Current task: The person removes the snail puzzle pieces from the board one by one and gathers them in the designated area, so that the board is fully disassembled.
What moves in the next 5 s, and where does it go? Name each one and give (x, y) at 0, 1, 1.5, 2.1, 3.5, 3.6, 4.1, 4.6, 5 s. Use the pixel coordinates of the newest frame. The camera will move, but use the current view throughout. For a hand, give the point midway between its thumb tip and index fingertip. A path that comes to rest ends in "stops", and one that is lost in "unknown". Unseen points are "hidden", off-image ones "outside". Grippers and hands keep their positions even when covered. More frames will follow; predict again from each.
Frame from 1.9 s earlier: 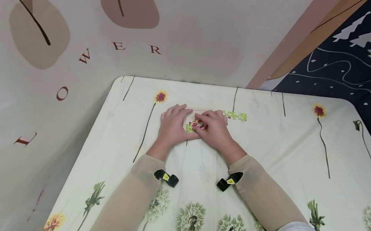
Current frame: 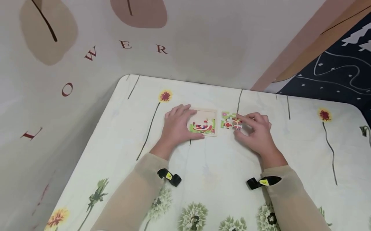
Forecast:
right hand: (231, 124) (230, 125) (230, 125) (216, 121) (201, 122) stops

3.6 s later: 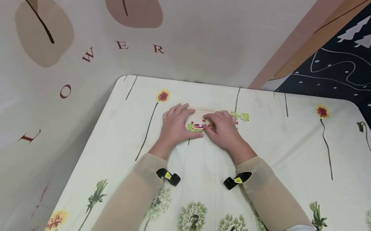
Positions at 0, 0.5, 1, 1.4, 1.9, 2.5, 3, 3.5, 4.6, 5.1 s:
green and white puzzle edge piece: (208, 121) (208, 121) (207, 121) (207, 121) (209, 120) (211, 121) (244, 122) (246, 125) stops
right hand: (199, 122) (198, 122) (200, 121) (199, 121) (203, 119) (205, 121) (239, 121) (242, 125) (244, 121) (239, 119)

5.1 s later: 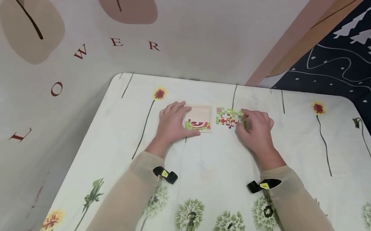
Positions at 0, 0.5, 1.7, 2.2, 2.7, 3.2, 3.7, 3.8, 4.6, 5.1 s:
green puzzle corner piece: (188, 125) (188, 125) (189, 125) (189, 125) (189, 125) (189, 127) (188, 129) (189, 128) (207, 126) (220, 129)
left hand: (190, 120) (184, 109) (182, 107) (182, 107) (183, 108) stops
right hand: (236, 117) (207, 124) (182, 123) (183, 123) (183, 124) (180, 126) (180, 129) (181, 129) (200, 128) (214, 133)

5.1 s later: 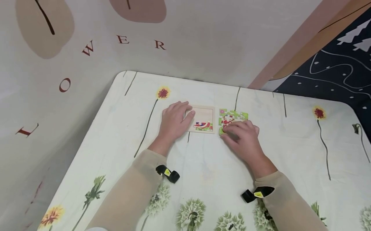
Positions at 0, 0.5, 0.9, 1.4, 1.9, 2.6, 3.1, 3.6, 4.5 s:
right hand: (217, 134) (217, 135) (217, 134) (215, 130) (204, 128) (195, 126) (195, 127) (195, 127) (198, 126)

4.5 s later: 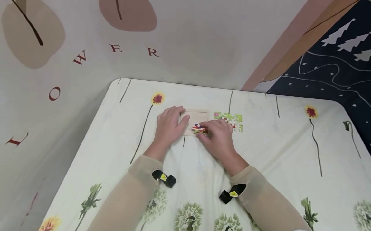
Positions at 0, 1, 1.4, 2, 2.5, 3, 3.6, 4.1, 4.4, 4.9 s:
red and purple striped puzzle piece: (199, 128) (212, 129) (223, 132) (227, 134) stops
right hand: (193, 129) (208, 130) (219, 134) (224, 138) (224, 135) (216, 130) (207, 129) (197, 128) stops

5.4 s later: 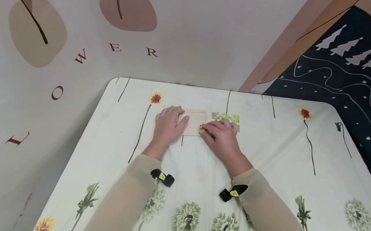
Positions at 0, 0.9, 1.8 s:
green and red puzzle corner piece: (203, 129) (228, 130) (236, 137)
right hand: (197, 130) (222, 132) (230, 139)

